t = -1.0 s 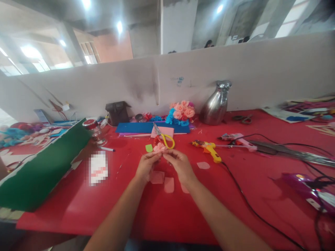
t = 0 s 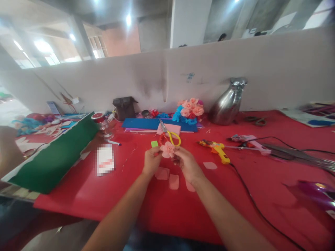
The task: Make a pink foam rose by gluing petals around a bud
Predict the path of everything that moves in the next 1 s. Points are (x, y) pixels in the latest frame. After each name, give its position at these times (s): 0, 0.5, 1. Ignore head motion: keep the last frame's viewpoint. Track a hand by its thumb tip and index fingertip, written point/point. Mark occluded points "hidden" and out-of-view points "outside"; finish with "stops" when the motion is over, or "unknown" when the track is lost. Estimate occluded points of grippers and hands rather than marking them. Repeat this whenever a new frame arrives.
right hand: (174, 149)/(173, 151) (168, 152)/(169, 149) (167, 152)/(166, 148)

